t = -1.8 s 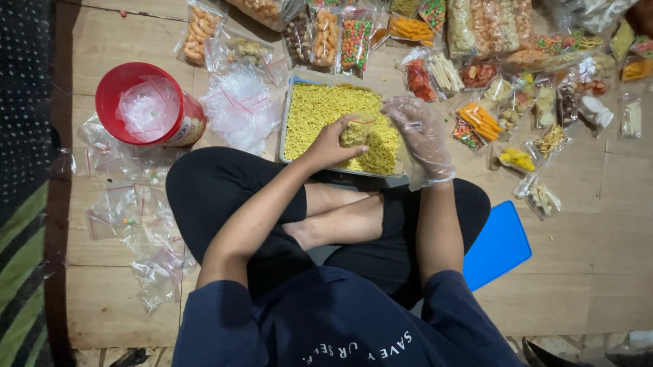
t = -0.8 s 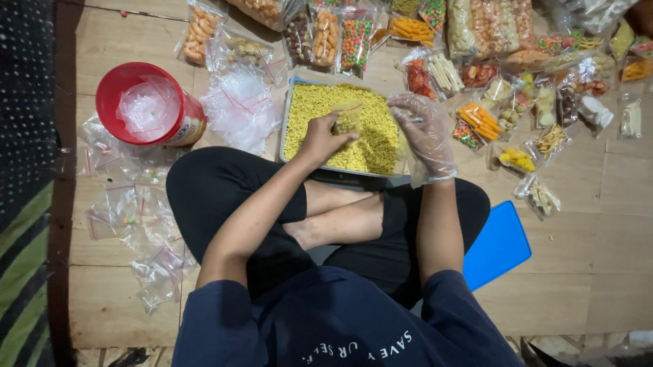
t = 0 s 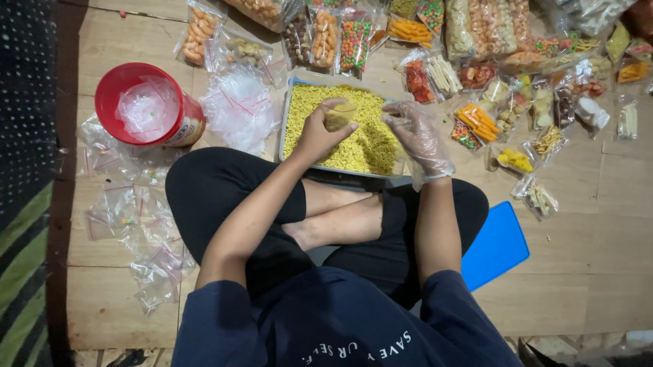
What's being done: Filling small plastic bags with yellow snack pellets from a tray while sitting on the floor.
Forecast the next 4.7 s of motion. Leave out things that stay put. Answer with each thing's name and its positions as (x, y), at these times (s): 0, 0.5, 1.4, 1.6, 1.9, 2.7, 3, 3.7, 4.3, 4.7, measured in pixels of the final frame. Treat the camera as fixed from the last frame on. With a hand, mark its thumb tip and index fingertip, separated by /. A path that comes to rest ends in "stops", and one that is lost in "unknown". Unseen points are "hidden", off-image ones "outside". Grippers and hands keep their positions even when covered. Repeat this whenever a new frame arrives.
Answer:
small zip bag of yellow pellets: (340, 116) (346, 125) (354, 129) (354, 129) (347, 121) (350, 130) (348, 130) (355, 129) (354, 127) (345, 122)
left hand: (355, 128)/(346, 102) (361, 138)/(345, 109) (363, 145)/(355, 118) (363, 142)/(355, 117) (358, 131)/(354, 111) (358, 141)/(354, 112) (357, 141)/(352, 114) (357, 143)/(353, 118) (358, 142)/(353, 118) (357, 128)/(347, 105)
right hand: (385, 121)/(384, 111) (374, 134)/(374, 144) (372, 130)/(368, 119) (374, 124)/(372, 112) (380, 126)/(386, 112) (380, 133)/(378, 129) (380, 128)/(382, 123) (371, 127)/(364, 120) (372, 124)/(363, 115) (381, 109)/(380, 106)

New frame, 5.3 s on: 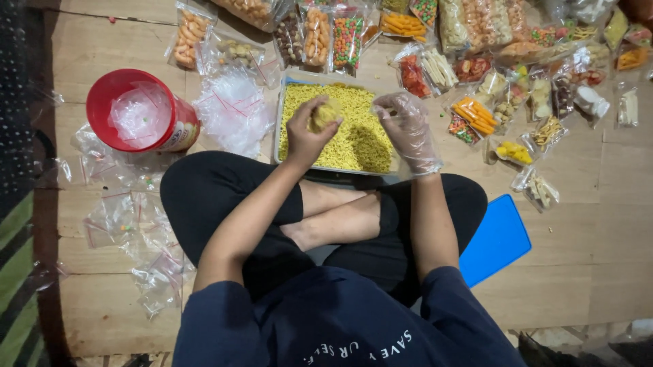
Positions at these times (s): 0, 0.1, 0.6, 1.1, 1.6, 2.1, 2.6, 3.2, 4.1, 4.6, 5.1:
small zip bag of yellow pellets: (324, 115) (335, 120) (326, 119) (330, 115) (331, 110) (336, 112) (339, 113) (334, 114) (337, 114) (340, 120) (329, 118)
left hand: (340, 125)/(331, 101) (341, 125)/(331, 102) (343, 122)/(332, 107) (337, 132)/(321, 78) (340, 119)/(331, 99) (343, 124)/(333, 109) (345, 129)/(336, 103) (344, 123)/(336, 101) (341, 124)/(335, 105) (342, 119)/(338, 106) (345, 128)/(329, 101)
right hand: (378, 106)/(376, 104) (378, 106)/(376, 104) (376, 109)/(374, 105) (373, 112)/(371, 106) (373, 115)/(369, 107) (376, 114)/(374, 107) (374, 117)/(372, 108) (374, 118)/(373, 108) (373, 120)/(372, 112) (374, 123)/(374, 114) (381, 128)/(368, 123)

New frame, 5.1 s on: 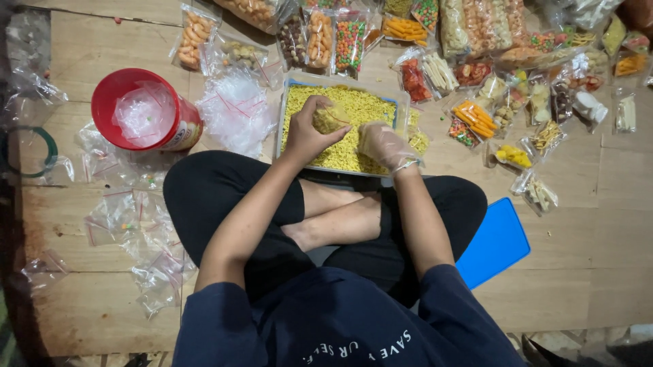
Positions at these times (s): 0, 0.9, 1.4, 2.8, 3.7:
small zip bag of yellow pellets: (330, 119) (347, 137) (345, 135) (350, 143) (349, 145)
left hand: (346, 130)/(330, 102) (353, 153)/(343, 131) (354, 152)/(343, 129) (360, 159)/(361, 130) (358, 158)/(362, 139)
right hand: (381, 130)/(369, 125) (366, 133)/(364, 125) (357, 132)/(358, 124) (373, 120)/(349, 136) (379, 120)/(364, 141)

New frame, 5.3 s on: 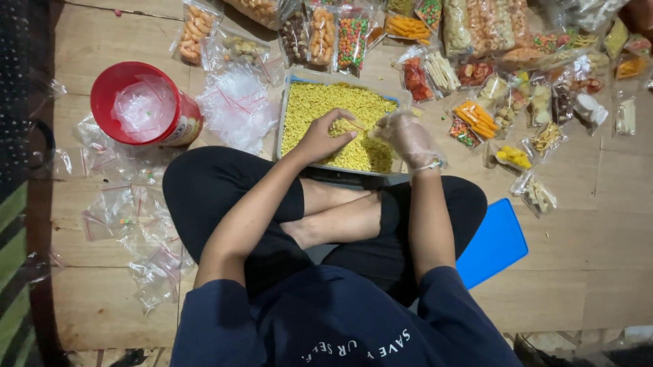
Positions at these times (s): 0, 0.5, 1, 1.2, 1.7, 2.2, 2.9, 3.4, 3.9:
small zip bag of yellow pellets: (345, 128) (349, 135) (348, 133) (349, 134) (348, 133) (350, 139) stops
left hand: (356, 135)/(354, 116) (357, 146)/(357, 126) (356, 144)/(359, 125) (355, 148)/(359, 128) (356, 143)/(360, 121) (359, 149)/(361, 126) (360, 150)/(362, 132) (358, 150)/(360, 131) (358, 141)/(358, 136)
right hand: (396, 123)/(376, 124) (365, 126)/(376, 126) (368, 128)/(380, 130) (377, 129)/(376, 135) (373, 125)/(367, 124) (371, 128)/(354, 134) (387, 130)/(364, 137) (372, 138)/(369, 134) (364, 137)/(364, 134)

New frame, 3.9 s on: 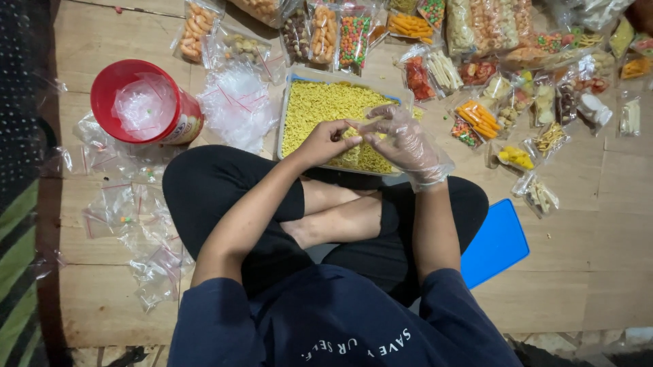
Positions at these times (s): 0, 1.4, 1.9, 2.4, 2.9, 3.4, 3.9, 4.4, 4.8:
small zip bag of yellow pellets: (352, 141) (351, 140) (352, 145) (350, 139) (349, 144) (356, 140) (416, 154) stops
left hand: (359, 142)/(358, 136) (348, 124)/(351, 122) (348, 130)/(349, 129) (346, 125)/(347, 125) (350, 130)/(351, 129) (351, 131)/(352, 123) (148, 94)/(139, 84) (145, 112)/(144, 111) (225, 106)/(221, 97)
right hand: (364, 137)/(364, 134) (367, 125)/(371, 130) (362, 131)/(366, 132) (363, 126)/(371, 129) (357, 132)/(366, 135) (368, 129)/(374, 130) (434, 134)/(435, 134) (421, 134)/(426, 131) (415, 132)/(420, 128)

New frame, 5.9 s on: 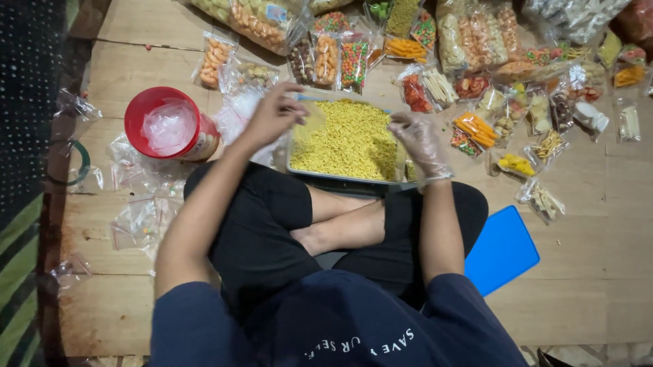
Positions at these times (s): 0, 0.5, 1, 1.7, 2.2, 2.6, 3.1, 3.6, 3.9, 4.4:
empty clear zip bag: (309, 117) (353, 128) (350, 123) (348, 135) (349, 141) (354, 143) (345, 147) (349, 149) (347, 157) (345, 150)
left hand: (300, 114)/(300, 86) (347, 131)/(341, 127) (340, 130)/(339, 128) (346, 139)/(346, 135) (343, 143)/(339, 143) (346, 146)/(351, 139) (356, 163)/(358, 131) (353, 166)/(361, 128) (356, 169)/(365, 136) (353, 164)/(358, 129)
right hand: (386, 130)/(387, 121) (365, 130)/(368, 132) (344, 140)/(351, 136) (347, 146)/(355, 138) (356, 137)/(359, 140) (360, 138)/(364, 141) (351, 145)/(355, 148) (348, 155)/(351, 150) stops

